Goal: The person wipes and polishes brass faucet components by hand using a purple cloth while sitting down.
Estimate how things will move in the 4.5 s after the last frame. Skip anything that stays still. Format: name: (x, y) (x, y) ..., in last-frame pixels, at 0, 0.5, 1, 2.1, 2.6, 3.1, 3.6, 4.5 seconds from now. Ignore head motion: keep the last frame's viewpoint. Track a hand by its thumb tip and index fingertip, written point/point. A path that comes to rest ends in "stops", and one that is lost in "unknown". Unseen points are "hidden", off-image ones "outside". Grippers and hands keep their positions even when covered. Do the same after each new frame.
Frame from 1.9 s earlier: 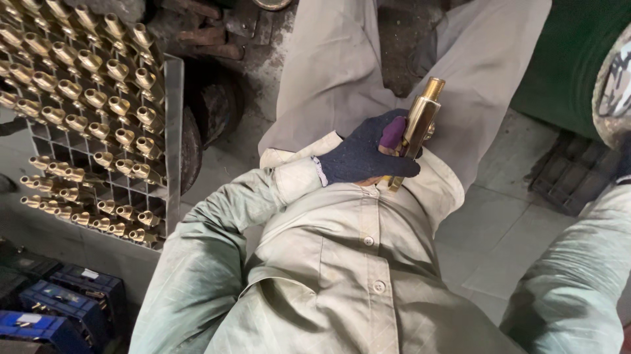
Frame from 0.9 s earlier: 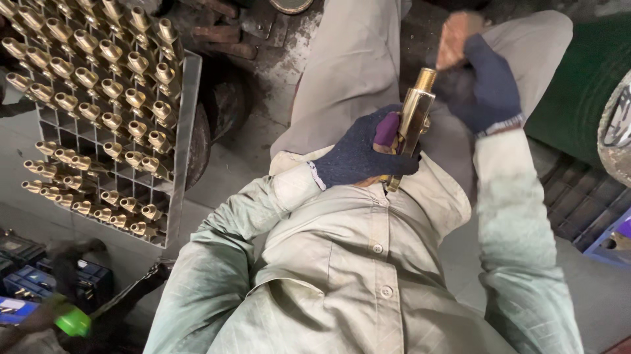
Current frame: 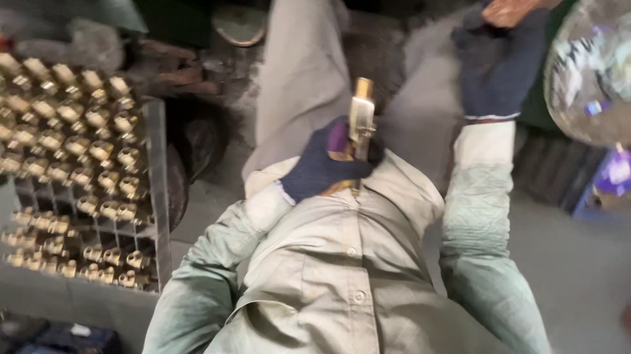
brass faucet body: (361, 126) (369, 125) (380, 114) (369, 87) (376, 36) (381, 17) (391, 16) (390, 9)
brown polishing compound bar: (511, 11) (618, 129) hidden hidden (591, 133) stops
left hand: (367, 170)/(368, 131) (377, 164)/(377, 132) (386, 152)/(384, 118) (358, 124)/(349, 101) (366, 57)/(351, 55) (383, 35)/(368, 32) (394, 32)/(376, 32) (403, 19)/(390, 14)
right hand: (521, 19)/(501, 8) (589, 116)/(628, 114) unknown

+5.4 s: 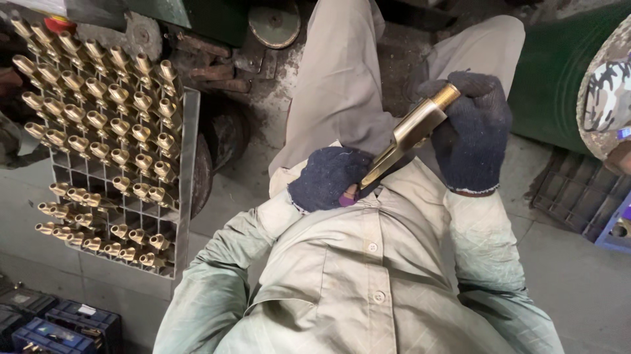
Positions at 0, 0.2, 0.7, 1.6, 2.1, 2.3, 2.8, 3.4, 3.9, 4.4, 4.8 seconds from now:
brass faucet body: (409, 136) (410, 137) (406, 123) (423, 28) (422, 23) (424, 23) (426, 18) (444, 34) (421, 136) (412, 135) (398, 98)
left hand: (363, 184)/(367, 173) (364, 185)/(368, 173) (373, 177)/(374, 164) (428, 46)/(411, 44) (432, 36)/(415, 36) (435, 36)/(418, 35) (438, 30)/(420, 29) (439, 44)/(423, 34) (369, 171)/(366, 159) (359, 172)/(359, 161) (366, 132)/(364, 115)
right hand: (438, 116)/(432, 94) (436, 114)/(430, 95) (421, 98)/(424, 84) (418, 16)/(413, 19) (437, 6)/(413, 19) (436, 8)/(414, 20) (433, 6)/(416, 15) (421, 41)/(428, 25) (456, 117)/(459, 105) (443, 115)/(446, 100) (420, 85)/(428, 64)

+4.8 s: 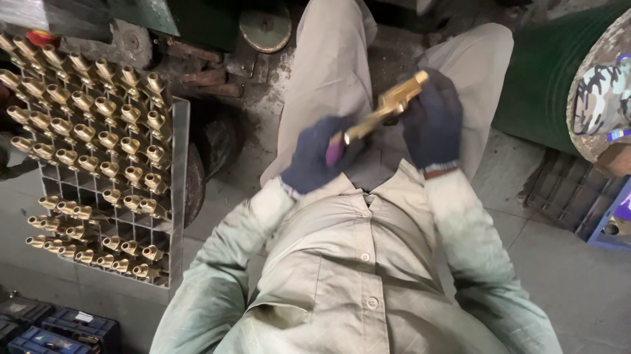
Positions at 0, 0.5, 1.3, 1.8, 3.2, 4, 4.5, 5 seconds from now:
brass faucet body: (386, 108) (401, 28) (403, 26) (406, 27) (425, 50) (395, 151) (395, 147) (392, 76)
left hand: (356, 142)/(354, 125) (391, 33)/(375, 30) (399, 35)/(381, 30) (403, 33)/(381, 29) (412, 64)/(404, 49) (352, 187)/(349, 179) (351, 182)/(352, 173) (369, 105)/(363, 92)
right hand: (408, 95)/(415, 75) (390, 46)/(403, 36) (397, 43)/(400, 34) (401, 35)/(399, 23) (415, 65)/(424, 46) (427, 134)/(423, 119) (429, 127)/(422, 110) (402, 79)/(412, 59)

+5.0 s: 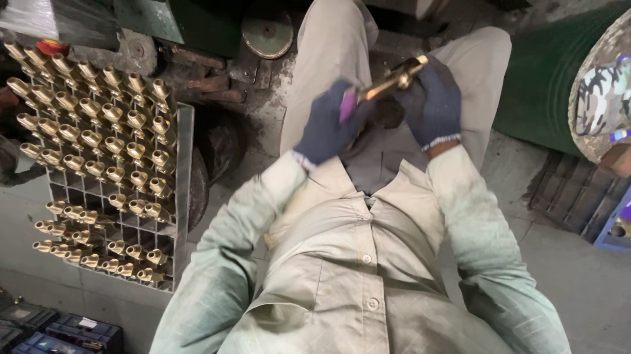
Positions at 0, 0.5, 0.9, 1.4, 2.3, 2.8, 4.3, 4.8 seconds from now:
brass faucet body: (392, 80) (405, 31) (406, 32) (407, 31) (407, 30) (402, 68) (407, 134) (413, 137)
left hand: (370, 108)/(364, 96) (391, 40)/(387, 36) (396, 37)/(379, 30) (398, 33)/(380, 26) (394, 23)/(386, 16) (370, 82)/(354, 79) (371, 173)/(368, 160) (374, 179)/(370, 160)
right hand: (402, 82)/(412, 62) (399, 49)/(407, 38) (400, 47)/(405, 38) (401, 45)/(405, 39) (397, 35)/(404, 25) (454, 55)/(446, 44) (464, 104)/(463, 84) (464, 108)/(463, 90)

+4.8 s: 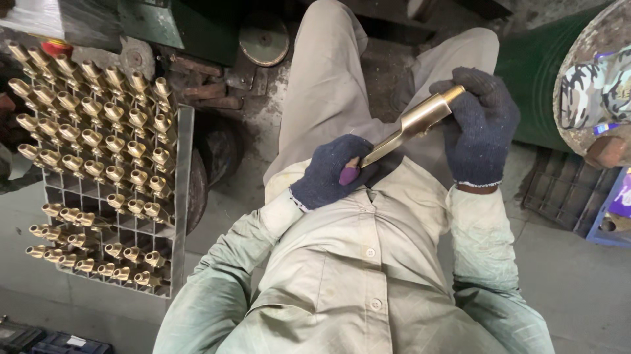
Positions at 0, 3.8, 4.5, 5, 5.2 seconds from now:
brass faucet body: (410, 126) (387, 130) (367, 129) (367, 131) (368, 135)
brown polishing compound bar: (606, 151) hidden (400, 41) (415, 41) (454, 31)
left hand: (373, 170)/(368, 151) (394, 180)/(396, 163) (377, 175)/(373, 160) (378, 179)/(374, 164) (375, 181)/(372, 165)

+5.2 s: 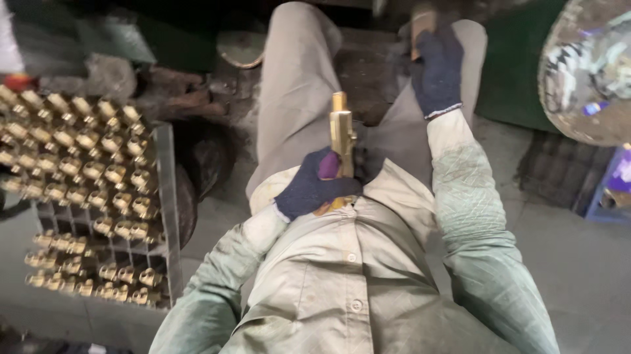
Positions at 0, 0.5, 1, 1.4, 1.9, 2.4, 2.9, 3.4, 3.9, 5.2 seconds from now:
brass faucet body: (343, 143) (342, 142) (371, 131) (380, 146) (363, 135) (362, 75) (368, 34) (367, 37) (367, 35) (387, 132)
brown polishing compound bar: (423, 26) (601, 126) (596, 129) stops
left hand: (354, 189)/(351, 172) (354, 190)/(355, 168) (376, 187)/(379, 165) (362, 203)/(375, 181) (337, 189)/(337, 153) (343, 105)/(330, 100) (356, 49)/(336, 44) (358, 49)/(338, 43) (360, 45)/(340, 43) (340, 172)/(340, 154)
right hand: (425, 36)/(417, 24) (594, 116)/(605, 112) (594, 105)/(597, 94) (408, 117)/(402, 104) (392, 118)/(389, 96) (370, 76)/(379, 60) (367, 49)/(370, 35) (369, 50)/(368, 42) (368, 46)/(366, 42) (410, 116)/(415, 105)

